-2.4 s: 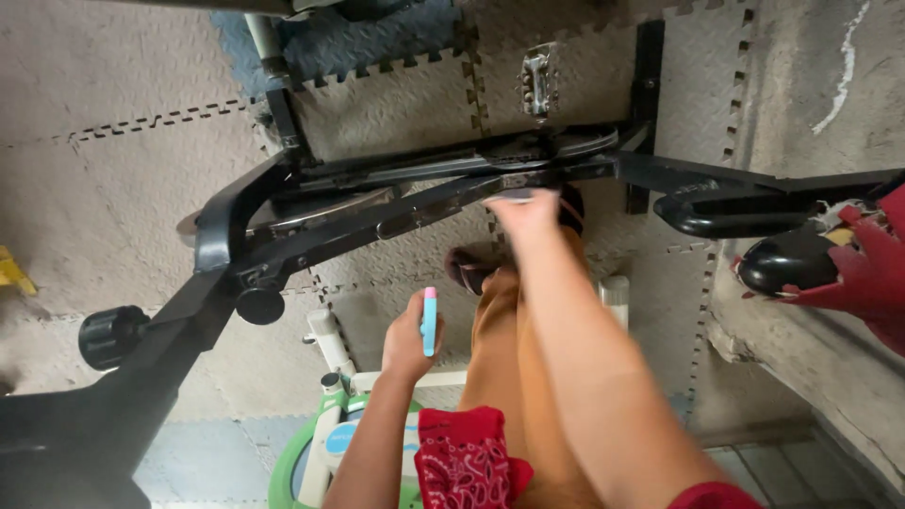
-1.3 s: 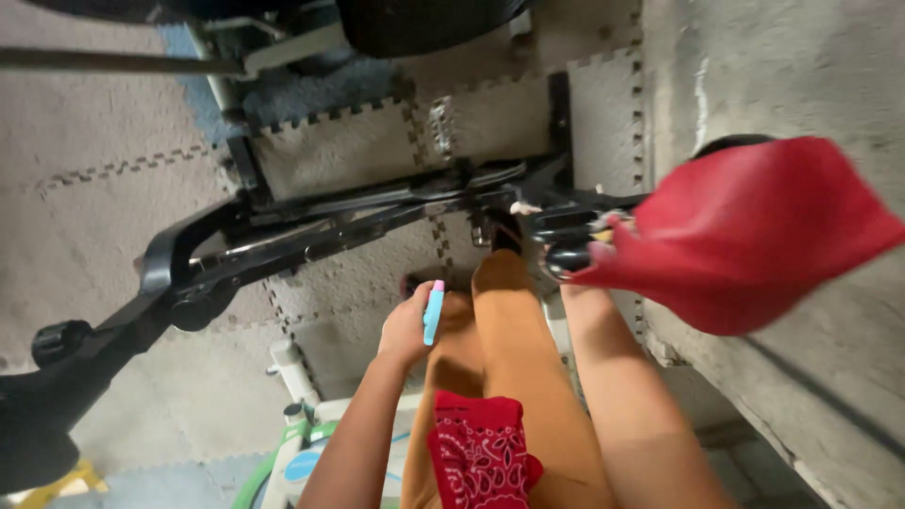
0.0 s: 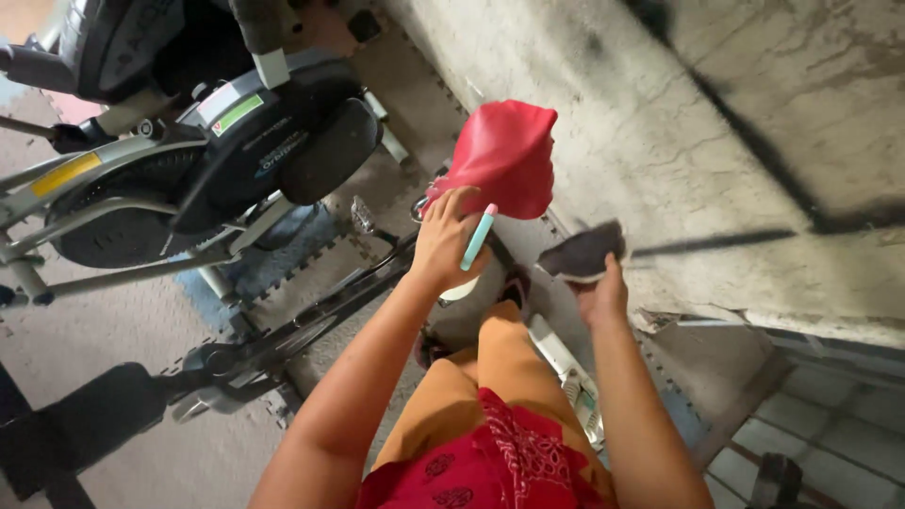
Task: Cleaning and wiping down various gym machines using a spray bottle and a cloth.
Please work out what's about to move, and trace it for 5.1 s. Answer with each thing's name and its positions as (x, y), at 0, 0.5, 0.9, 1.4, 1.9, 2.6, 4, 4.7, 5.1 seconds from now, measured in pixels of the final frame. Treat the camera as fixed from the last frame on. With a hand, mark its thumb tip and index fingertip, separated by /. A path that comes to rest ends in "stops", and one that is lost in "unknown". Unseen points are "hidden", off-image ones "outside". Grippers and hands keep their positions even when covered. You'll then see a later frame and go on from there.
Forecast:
spray bottle with blue and pink trigger head: (468, 262) (480, 221) (487, 210) (490, 211) (492, 211) (452, 280) (349, 225) (313, 218) (314, 221)
dark cleaning cloth with beige edge: (583, 253) (559, 155) (542, 126) (512, 120) (512, 113) (528, 153) (357, 174) (357, 157) (345, 112)
left hand: (483, 251)/(491, 214) (493, 217)/(490, 173) (500, 210)/(493, 169) (501, 210)/(495, 172) (504, 209)/(497, 168) (455, 272)/(445, 244) (358, 224)/(345, 215) (328, 199)/(318, 198) (325, 200)/(319, 201)
right hand: (609, 254)/(589, 248) (571, 149)/(555, 155) (532, 122)/(513, 130) (538, 157)/(512, 130) (551, 138)/(538, 125) (566, 148)/(544, 139) (358, 168)/(353, 174) (361, 156)/(359, 162) (360, 119)/(353, 112)

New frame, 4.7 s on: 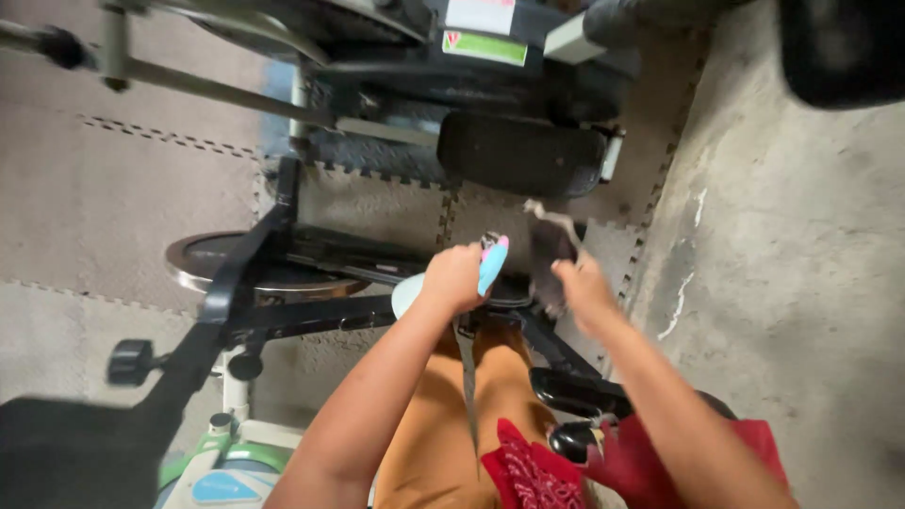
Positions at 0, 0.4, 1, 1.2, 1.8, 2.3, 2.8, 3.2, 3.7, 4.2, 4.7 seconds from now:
spray bottle with blue and pink trigger head: (452, 280) (447, 250) (428, 265) (428, 262) (394, 241) (366, 226) (375, 227) (380, 224) (394, 234) (514, 300) (625, 380)
dark cleaning cloth with beige edge: (552, 256) (585, 170) (481, 160) (535, 165) (461, 152) (379, 178) (384, 139) (390, 138) (428, 191) (577, 243) (899, 12)
left hand: (485, 278)/(476, 262) (477, 240)/(470, 234) (445, 272)/(445, 251) (439, 272)/(440, 243) (400, 235)/(393, 214) (382, 222)/(372, 205) (387, 227)/(379, 203) (394, 226)/(385, 201) (414, 237)/(404, 207) (531, 298)/(528, 267) (650, 375)/(683, 321)
right hand: (557, 264)/(547, 260) (591, 198)/(593, 178) (481, 199)/(463, 172) (536, 201)/(519, 176) (459, 165)/(455, 160) (390, 170)/(383, 165) (388, 157)/(372, 142) (399, 154)/(382, 142) (439, 172)/(432, 178) (604, 248)/(596, 225) (818, 101)/outside

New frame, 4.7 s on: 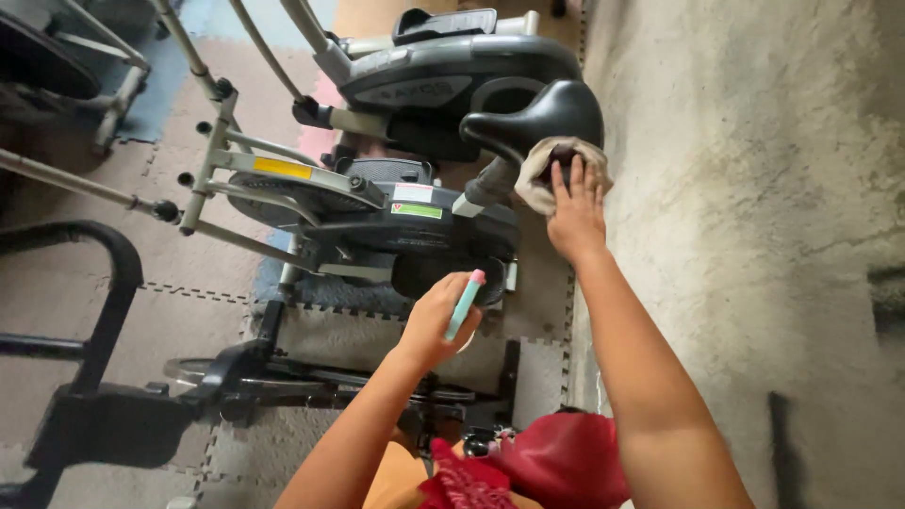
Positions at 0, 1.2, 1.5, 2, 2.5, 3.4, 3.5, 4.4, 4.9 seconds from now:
spray bottle with blue and pink trigger head: (461, 314) (355, 434) (268, 475) (198, 497) (250, 507) (297, 364) (330, 331) (507, 173) (509, 163)
dark cleaning cloth with beige edge: (561, 173) (411, 402) (332, 449) (255, 468) (317, 488) (511, 258) (560, 219) (578, 131) (570, 129)
left hand: (473, 312)/(477, 276) (378, 431)/(376, 402) (294, 466)/(289, 445) (225, 486)/(233, 454) (279, 503)/(278, 478) (318, 358)/(326, 333) (351, 328)/(360, 301) (513, 179)/(534, 146) (516, 164)/(530, 140)
right hand: (553, 208)/(558, 163) (419, 404)/(409, 384) (345, 447)/(332, 421) (269, 459)/(253, 435) (335, 486)/(323, 450) (539, 255)/(521, 236) (573, 214)/(563, 199) (551, 155)/(566, 123) (545, 155)/(559, 119)

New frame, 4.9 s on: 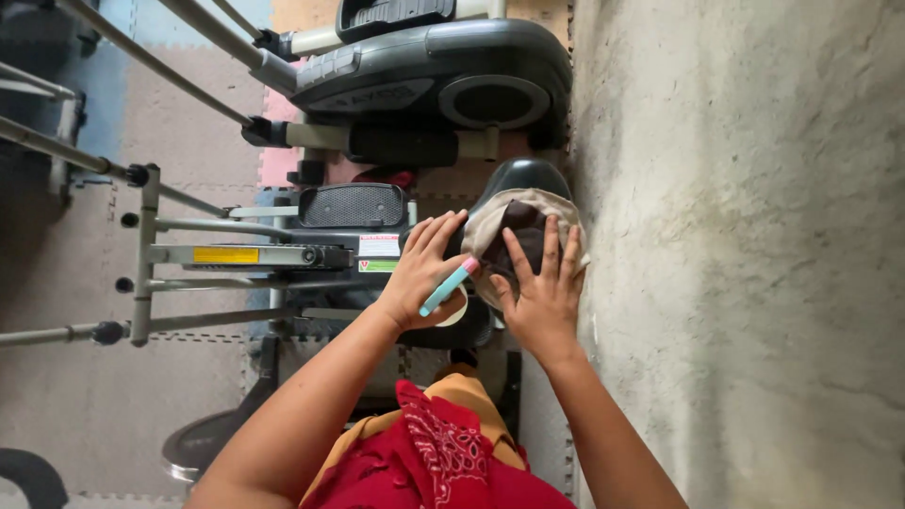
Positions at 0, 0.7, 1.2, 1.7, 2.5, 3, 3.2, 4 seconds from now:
dark cleaning cloth with beige edge: (520, 240) (530, 180) (530, 232) (515, 194) (523, 229) (533, 223) (526, 269) (527, 217)
left hand: (458, 292)/(471, 264) (471, 282)/(479, 252) (473, 280)/(478, 244) (472, 281)/(479, 246) (471, 291)/(477, 258) (463, 295)/(475, 256) (462, 295)/(475, 258) (454, 295)/(470, 258)
right hand: (494, 274)/(507, 230) (524, 210)/(537, 166) (519, 270)/(524, 222) (484, 219)/(483, 191) (501, 268)/(508, 224) (506, 255)/(531, 211) (502, 306)/(516, 259) (480, 232)/(504, 190)

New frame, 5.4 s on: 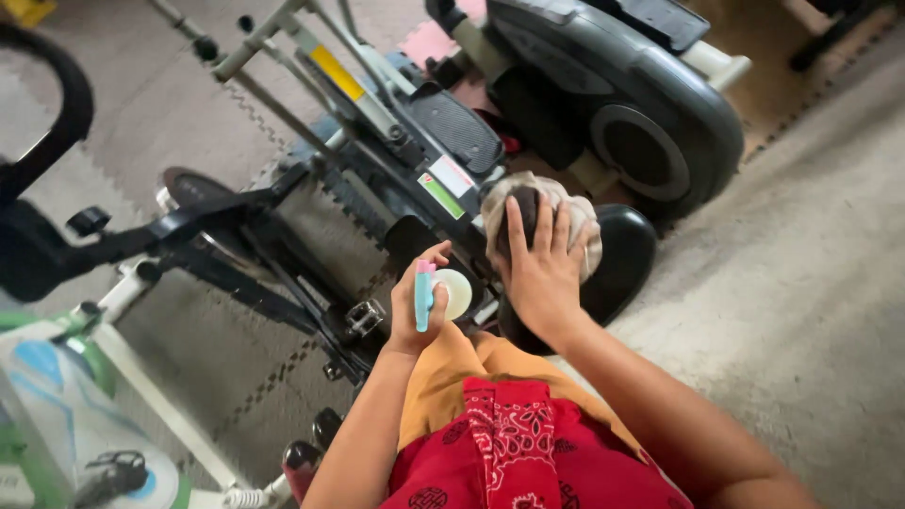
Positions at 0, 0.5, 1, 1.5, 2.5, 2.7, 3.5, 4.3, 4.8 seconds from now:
spray bottle with blue and pink trigger head: (438, 294) (441, 307) (421, 294) (448, 308) (491, 243) (500, 243) (508, 236) (493, 240) (488, 240)
dark cleaning cloth with beige edge: (537, 223) (481, 172) (546, 243) (491, 179) (594, 197) (565, 196) (507, 182) (536, 206) (486, 184)
left hand: (440, 284)/(445, 254) (443, 294)/(448, 269) (429, 284)/(426, 255) (458, 299)/(458, 270) (536, 232)/(524, 201) (532, 235)/(527, 198) (514, 215)/(499, 203) (504, 232)/(480, 203) (505, 221)/(476, 202)
right hand: (496, 254)/(512, 197) (482, 172)/(487, 171) (511, 279)/(513, 225) (493, 208)/(506, 167) (582, 217)/(602, 195) (560, 204)/(576, 203) (518, 204)/(518, 172) (533, 253)/(518, 203) (500, 202)/(483, 174)

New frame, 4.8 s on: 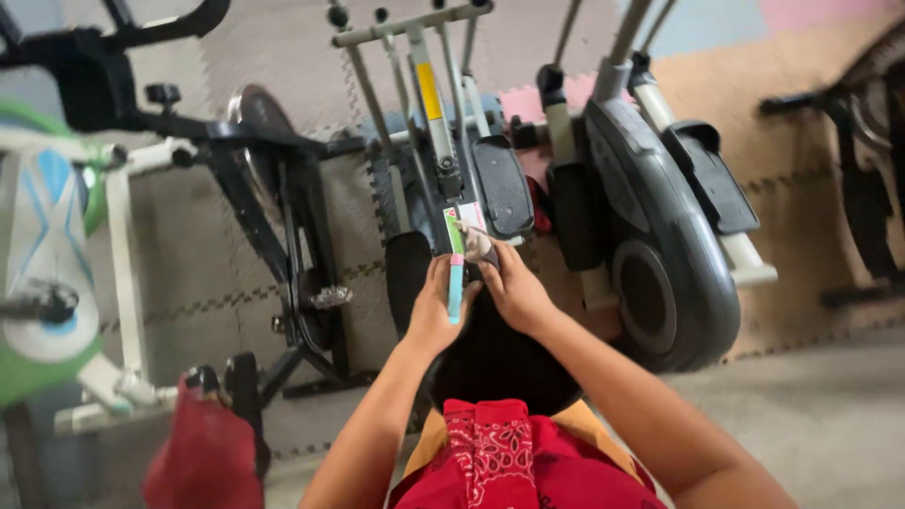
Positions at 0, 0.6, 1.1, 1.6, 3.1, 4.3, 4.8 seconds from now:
spray bottle with blue and pink trigger head: (454, 291) (502, 218) (535, 231) (528, 225) (559, 199) (509, 206) (498, 203)
dark cleaning cloth with beige edge: (479, 246) (588, 265) (626, 270) (630, 255) (602, 161) (507, 195) (505, 157)
left hand: (476, 284)/(461, 256) (517, 204)/(500, 183) (551, 221)/(537, 206) (540, 220)/(531, 202) (580, 192)/(567, 174) (515, 207)/(507, 198) (504, 203)/(500, 195)
right hand: (482, 266)/(483, 237) (598, 265)/(579, 255) (646, 250)/(620, 251) (656, 238)/(627, 237) (620, 133)/(594, 143) (512, 205)/(504, 196) (515, 173)/(505, 160)

